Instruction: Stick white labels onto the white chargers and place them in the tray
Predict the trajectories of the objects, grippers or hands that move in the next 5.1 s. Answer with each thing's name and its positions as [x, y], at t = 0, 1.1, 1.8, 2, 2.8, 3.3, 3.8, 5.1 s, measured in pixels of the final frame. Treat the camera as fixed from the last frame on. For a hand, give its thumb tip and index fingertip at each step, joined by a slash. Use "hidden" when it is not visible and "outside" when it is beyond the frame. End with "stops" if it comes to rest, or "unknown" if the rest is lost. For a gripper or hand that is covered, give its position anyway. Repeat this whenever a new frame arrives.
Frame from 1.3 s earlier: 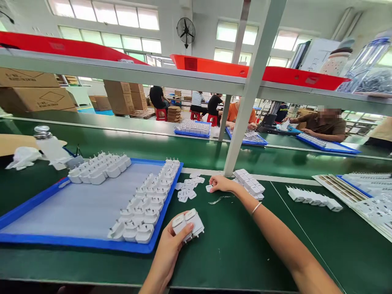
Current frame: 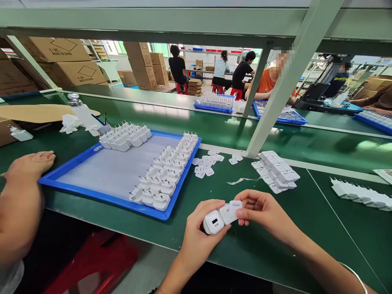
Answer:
pair of white chargers: [220, 219] [220, 224] [225, 227] [223, 226] [219, 222] [220, 226] [222, 224] [220, 233]
white square label: [232, 212] [229, 213] [233, 213] [234, 214] [227, 218] [229, 220] [230, 221] hidden
white square label: hidden hidden hidden hidden [235, 205] [233, 203] [239, 193] [222, 232]
left hand: [228, 224]/[226, 206] [231, 226]/[229, 209] [219, 225]/[230, 211] [225, 227]/[236, 215] [231, 231]/[223, 213] [229, 232]/[227, 219] [232, 232]/[217, 203] [229, 231]/[227, 216]
right hand: [233, 214]/[234, 207] [230, 216]/[233, 211] [230, 218]/[237, 211] [229, 217]/[240, 214] [237, 203]/[233, 211] [220, 234]/[231, 215] [234, 193]/[233, 190] [223, 232]/[217, 228]

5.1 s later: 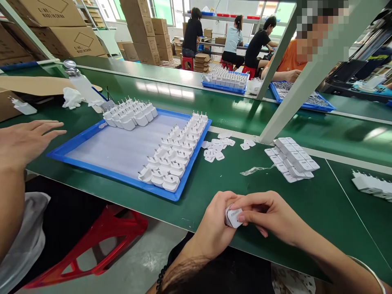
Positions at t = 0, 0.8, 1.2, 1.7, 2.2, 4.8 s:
pair of white chargers: [231, 216] [235, 217] [237, 219] [236, 218] [239, 214] hidden
left hand: [240, 216]/[239, 201] [240, 217]/[243, 199] [240, 216]/[248, 204] [242, 217]/[244, 204] [251, 224]/[236, 199] [194, 105]/[189, 102]
right hand: [236, 217]/[230, 213] [236, 221]/[245, 201] [236, 222]/[248, 204] [241, 221]/[248, 205] [242, 203]/[244, 195] [254, 163]/[232, 175]

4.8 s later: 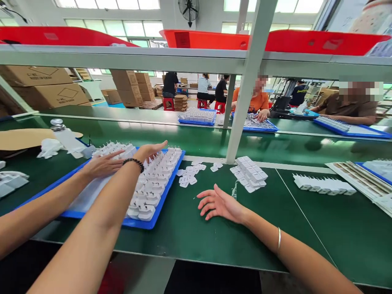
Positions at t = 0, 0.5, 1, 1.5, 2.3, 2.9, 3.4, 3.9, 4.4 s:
pair of white chargers: [301, 182] [304, 181] [262, 197] [201, 219] [182, 216] [188, 224] [190, 226] stops
white square label: hidden hidden hidden hidden [217, 180] [193, 219] [193, 219] [197, 221] [197, 221]
left hand: [170, 144]/[166, 142] [181, 203]/[179, 177] [213, 235]/[221, 221] [198, 223]/[205, 207] [191, 221]/[190, 207] [195, 225]/[193, 209] [195, 226]/[196, 212] [197, 228]/[197, 214] [199, 229]/[198, 215]
right hand: [212, 183]/[201, 196] [295, 171]/[311, 171] unknown

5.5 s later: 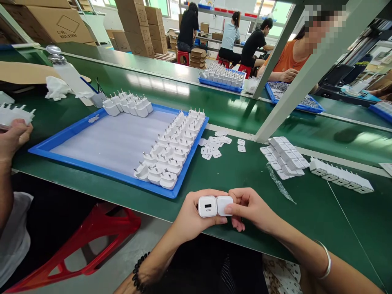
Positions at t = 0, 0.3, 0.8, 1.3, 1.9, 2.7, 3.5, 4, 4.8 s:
pair of white chargers: [216, 206] [216, 201] [215, 198] [216, 198] [214, 198] [210, 205] [212, 206] [218, 208] [215, 205]
white square label: [225, 206] [225, 199] [225, 196] [225, 196] [223, 195] hidden hidden [228, 206] [224, 203]
white square label: [241, 149] [241, 149] [240, 153] [238, 159] [226, 194] [203, 211] [207, 210] [209, 211] [203, 209]
left hand: [231, 221]/[229, 199] [232, 217]/[227, 196] [231, 213]/[226, 194] [231, 213]/[226, 194] [226, 204]/[222, 187] [224, 202]/[225, 196] [224, 202]/[227, 197] [224, 212]/[230, 207] [227, 218]/[227, 205]
right hand: [220, 207]/[236, 212] [222, 207]/[235, 203] [234, 145]/[240, 149] [238, 162]/[240, 160] [227, 192]/[229, 181] [212, 209]/[213, 201] [211, 210]/[226, 201] [206, 221]/[202, 193] [205, 212]/[199, 193]

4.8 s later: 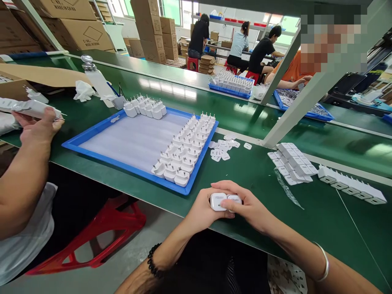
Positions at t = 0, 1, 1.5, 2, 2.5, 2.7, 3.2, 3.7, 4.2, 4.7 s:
pair of white chargers: [225, 202] [144, 155] [149, 161] stops
pair of white chargers: [328, 175] [328, 175] [328, 175] [328, 175] [327, 167] [350, 162] [237, 199] [212, 191] [211, 193] [233, 205]
white square label: hidden hidden hidden hidden hidden hidden hidden hidden [222, 161] [246, 183]
left hand: [237, 215]/[237, 204] [179, 136]/[176, 135] [143, 161]/[156, 156] [161, 148]/[161, 149] [203, 182]/[204, 159] [217, 192]/[228, 173] [233, 204]/[247, 189] [223, 196]/[219, 179] [223, 198]/[219, 180] [242, 216]/[246, 198]
right hand: [217, 207]/[211, 190] [236, 181]/[235, 176] [235, 180]/[233, 177] [290, 154]/[289, 142] [321, 165]/[328, 165] [337, 159]/[366, 157] [232, 209]/[225, 178] [210, 152]/[212, 150] [218, 162]/[221, 160] [241, 188]/[237, 185]

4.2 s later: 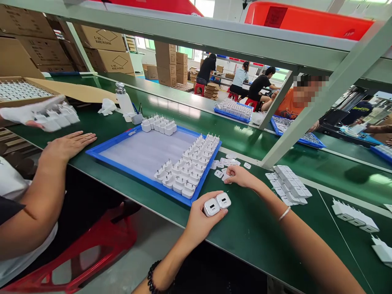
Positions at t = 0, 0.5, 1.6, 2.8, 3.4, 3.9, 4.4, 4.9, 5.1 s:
pair of white chargers: [217, 204] [235, 217] [232, 215] [233, 219] [233, 219] [233, 220] [231, 218] [233, 224] [230, 216]
white square label: [226, 177] [248, 198] [250, 206] [243, 213] [243, 213] [242, 214] [240, 212] [243, 220] [238, 212]
white square label: hidden [245, 200] [237, 195] stops
left hand: [227, 210]/[224, 194] [244, 228]/[247, 211] [240, 220]/[241, 203] [238, 219]/[244, 203] [238, 218]/[244, 204] [240, 220]/[245, 206] [242, 222]/[242, 205] [246, 227]/[247, 213] [243, 225]/[241, 206]
right hand: [222, 178]/[225, 176] [244, 201]/[240, 199] [247, 210]/[245, 206] [245, 211]/[244, 210] [243, 214]/[244, 209] [242, 212]/[248, 208] [240, 213]/[241, 205] [242, 212]/[240, 211] [241, 221]/[236, 199]

